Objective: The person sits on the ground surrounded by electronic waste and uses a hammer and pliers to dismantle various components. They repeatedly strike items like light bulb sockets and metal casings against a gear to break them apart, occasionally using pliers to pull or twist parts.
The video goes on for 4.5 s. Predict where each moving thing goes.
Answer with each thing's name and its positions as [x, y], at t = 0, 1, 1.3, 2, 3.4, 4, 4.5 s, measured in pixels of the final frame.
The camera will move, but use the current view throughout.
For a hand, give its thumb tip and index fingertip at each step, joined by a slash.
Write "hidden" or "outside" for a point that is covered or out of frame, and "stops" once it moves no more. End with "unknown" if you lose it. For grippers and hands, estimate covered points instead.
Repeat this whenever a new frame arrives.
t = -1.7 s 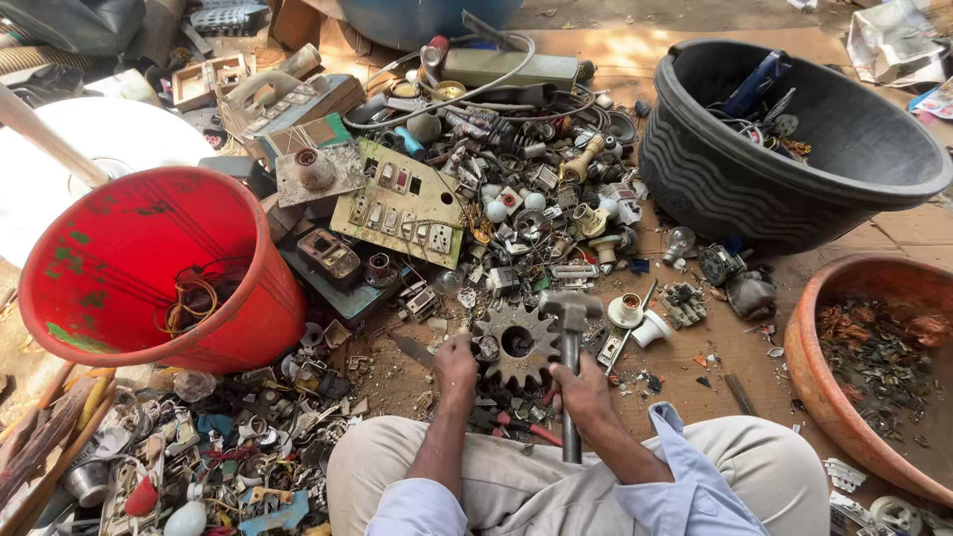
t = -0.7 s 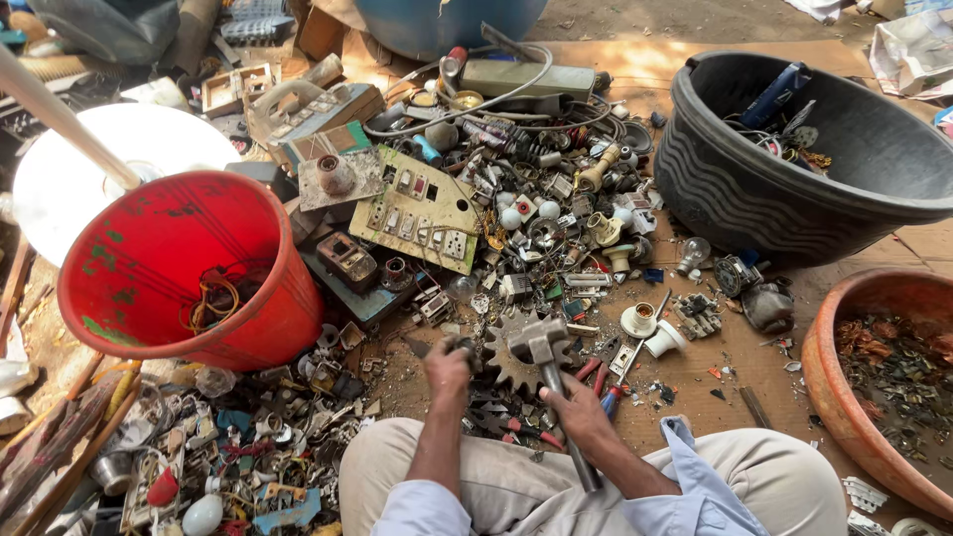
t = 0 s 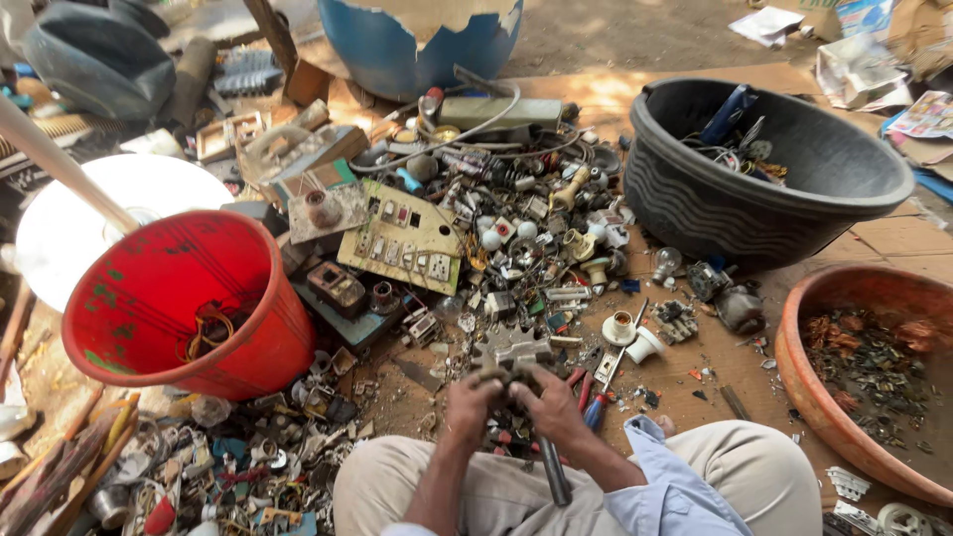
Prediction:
left hand: [495, 387]/[502, 376] [508, 383]/[513, 392] [505, 383]/[503, 394] [499, 380]/[505, 378] [402, 354]/[398, 350] [437, 370]/[435, 370] [448, 400]/[447, 392]
right hand: [518, 387]/[519, 370] [515, 402]/[523, 392] [514, 400]/[522, 390] [523, 376]/[520, 365] [697, 243]/[694, 237] [542, 377]/[539, 366] [539, 386]/[538, 371]

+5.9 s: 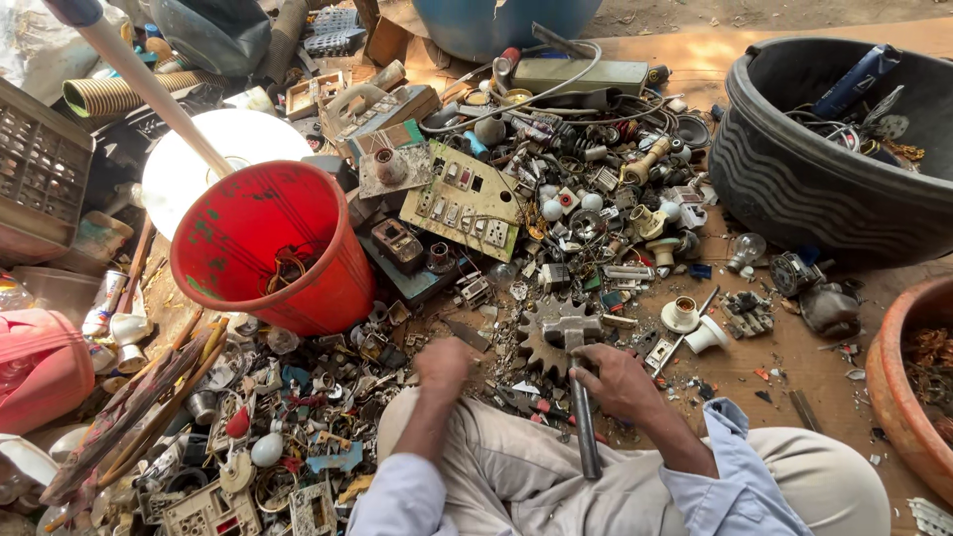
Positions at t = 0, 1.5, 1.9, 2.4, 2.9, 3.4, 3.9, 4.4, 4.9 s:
metal hammer: [578, 380] [578, 380] [578, 380] [591, 374] [598, 331] [593, 350] [602, 391] stops
grey cylindrical metal part: hidden hidden [555, 256] [533, 342] [526, 347] [522, 334] [547, 331] [810, 99] hidden
left hand: [461, 362]/[448, 365] [574, 260]/[554, 255] [559, 249]/[545, 258] [522, 344]/[524, 346] [518, 344]/[512, 345] [515, 341]/[517, 343] [541, 341]/[542, 334] [513, 317]/[485, 299] [522, 305]/[494, 287]
right hand: [573, 371]/[578, 352] [563, 380]/[562, 362] [557, 385]/[557, 370] [578, 372]/[592, 379] [592, 361]/[598, 350] [585, 360]/[591, 377] [586, 360]/[612, 348] [774, 200]/[759, 200] [606, 253]/[609, 250]

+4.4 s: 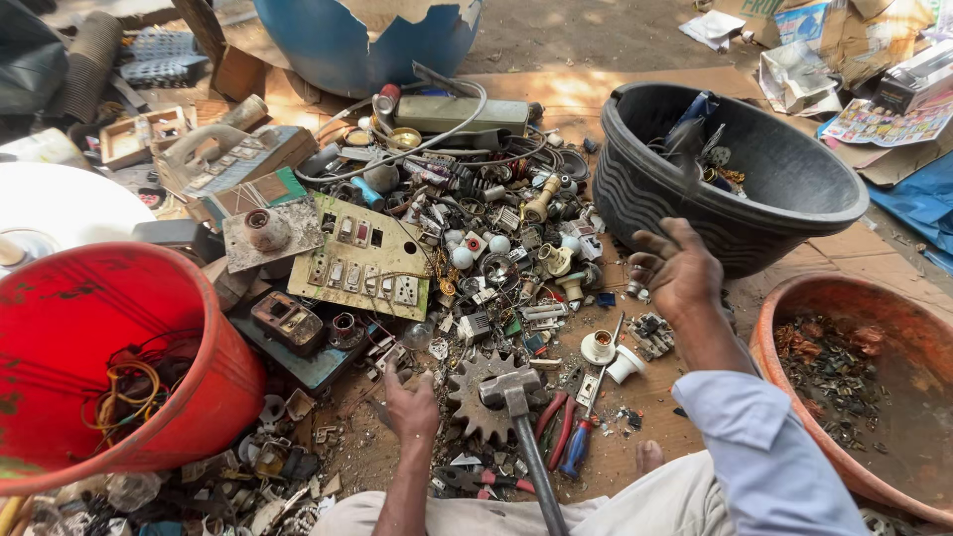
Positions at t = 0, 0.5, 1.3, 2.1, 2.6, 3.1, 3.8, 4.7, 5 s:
cream light bulb socket: [555, 259] [555, 259] [572, 260] [501, 399] [432, 347] hidden hidden hidden hidden
socket with tangled yellow wires: [445, 286] [445, 286] [445, 286] [445, 286] [445, 286] [445, 286] [452, 282] [579, 368] [524, 450]
left hand: [427, 378]/[391, 361] [435, 363]/[399, 346] [441, 361]/[420, 348] [495, 417]/[492, 383] [439, 359]/[424, 341] [433, 365]/[427, 356] [444, 359]/[436, 353] [485, 403]/[471, 373] [511, 449]/[516, 422]
right hand: [666, 236]/[654, 238] [512, 290]/[513, 286] [575, 260]/[578, 246] [510, 416]/[519, 378] [530, 382]/[532, 365] [530, 317]/[531, 308] [453, 293]/[468, 282] [598, 390]/[586, 361] [537, 437]/[529, 433]

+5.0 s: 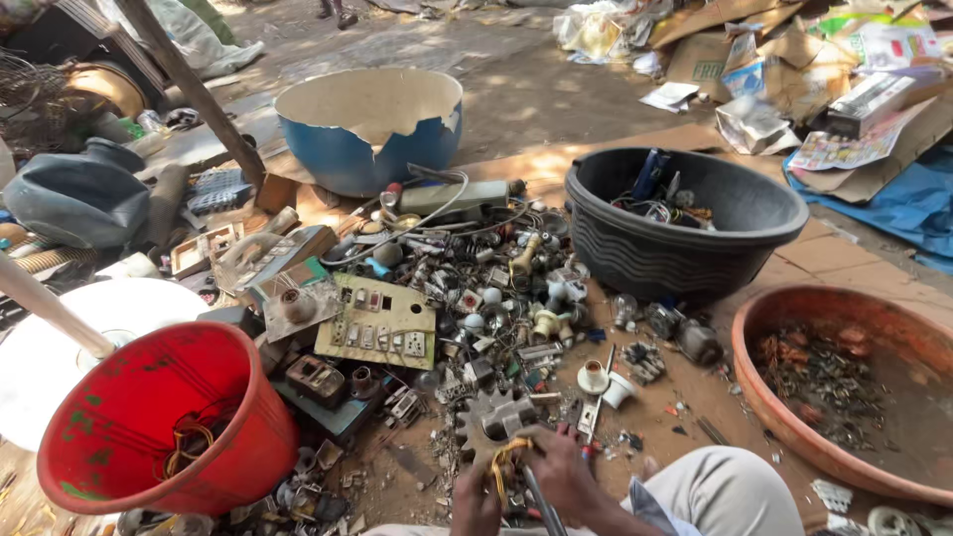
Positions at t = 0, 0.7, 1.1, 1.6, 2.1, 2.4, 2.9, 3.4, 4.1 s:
socket with tangled yellow wires: [508, 459] [495, 450] [481, 456] [482, 457] [485, 457] [482, 454] [490, 461] [494, 461] [477, 449]
left hand: [502, 468]/[506, 444] [476, 445]/[485, 447] [456, 442]/[473, 435] [456, 444]/[469, 438] [458, 443]/[466, 443] [474, 451]/[469, 443] [478, 452]/[484, 448] [478, 447]/[483, 447] [461, 448]/[463, 446]
right hand: [518, 446]/[512, 445] [505, 426]/[504, 445] [497, 439]/[490, 438] [494, 449]/[491, 434] [501, 451]/[498, 441] [499, 459]/[492, 442] [498, 443]/[495, 443] [498, 440]/[498, 439] [503, 441]/[505, 430]

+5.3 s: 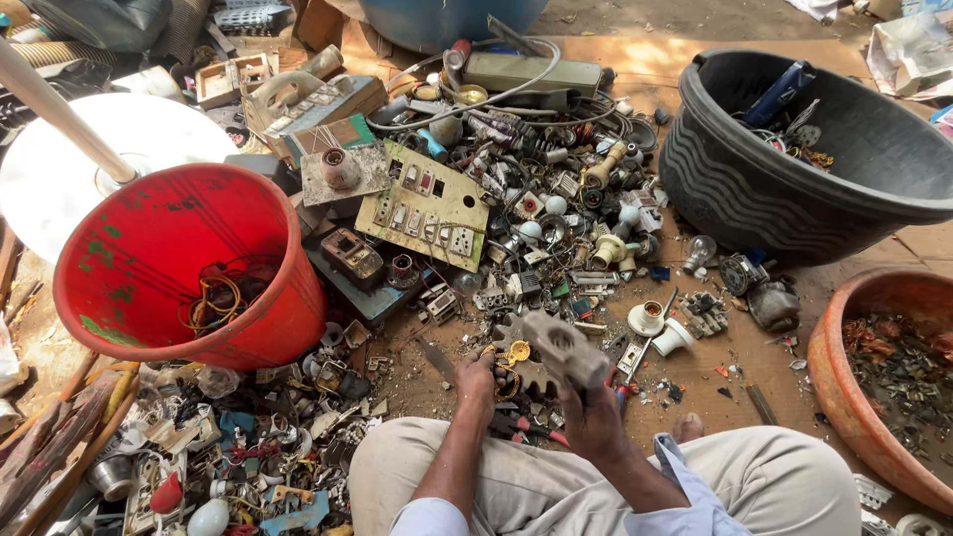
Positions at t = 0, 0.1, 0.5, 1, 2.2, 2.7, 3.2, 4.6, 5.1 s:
metal hammer: [570, 365] [552, 370] [580, 373] [577, 380] [538, 387] [575, 378] [575, 389] [572, 365] [572, 365]
socket with tangled yellow wires: [508, 357] [506, 362] [506, 359] [504, 357] [497, 368] [506, 363] [517, 381] [530, 395] [532, 405]
left hand: [489, 354]/[493, 347] [489, 355]/[493, 349] [487, 356]/[488, 348] [486, 354]/[488, 344] [489, 354]/[488, 347] [506, 368]/[499, 359] [519, 377]/[520, 368] [519, 370]/[524, 382] [524, 395]/[523, 397]
right hand: [562, 385]/[564, 358] [544, 381]/[549, 364] [561, 386]/[561, 366] [556, 384]/[552, 368] [539, 403]/[558, 403] [562, 369]/[564, 389] [550, 382]/[566, 357] [533, 388]/[526, 384] [542, 396]/[544, 394]

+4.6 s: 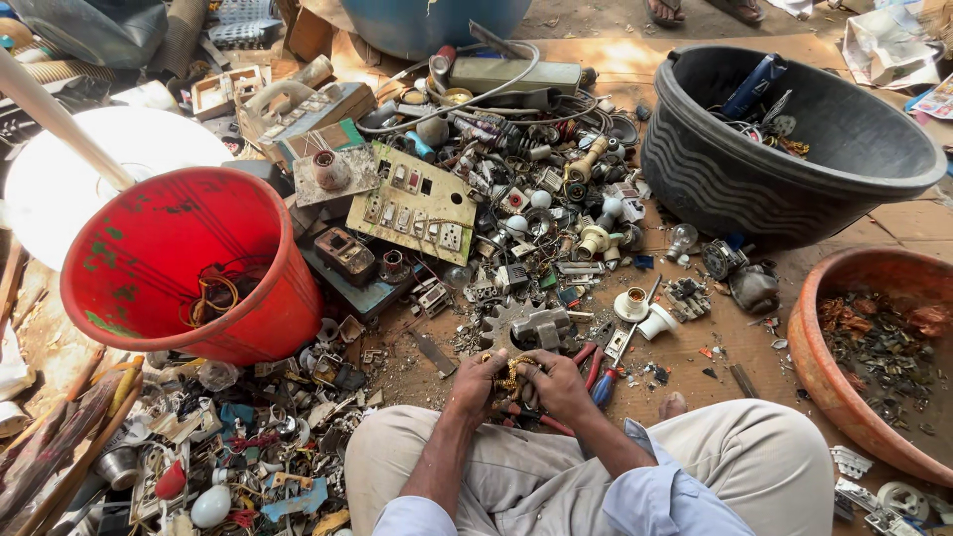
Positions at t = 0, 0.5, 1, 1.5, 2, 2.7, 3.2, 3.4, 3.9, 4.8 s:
left hand: [504, 352]/[509, 363] [511, 376]/[510, 378] [489, 358]/[494, 359] [510, 369]/[516, 371] [510, 376]/[517, 370] [498, 352]/[505, 363] stops
right hand: [518, 369]/[512, 366] [528, 376]/[530, 375] [524, 361]/[518, 361] [519, 365]/[520, 362] [520, 369]/[519, 381] [529, 370]/[531, 336] [528, 365]/[524, 347] [530, 360]/[520, 349] [533, 354]/[518, 351] [518, 368]/[517, 381]

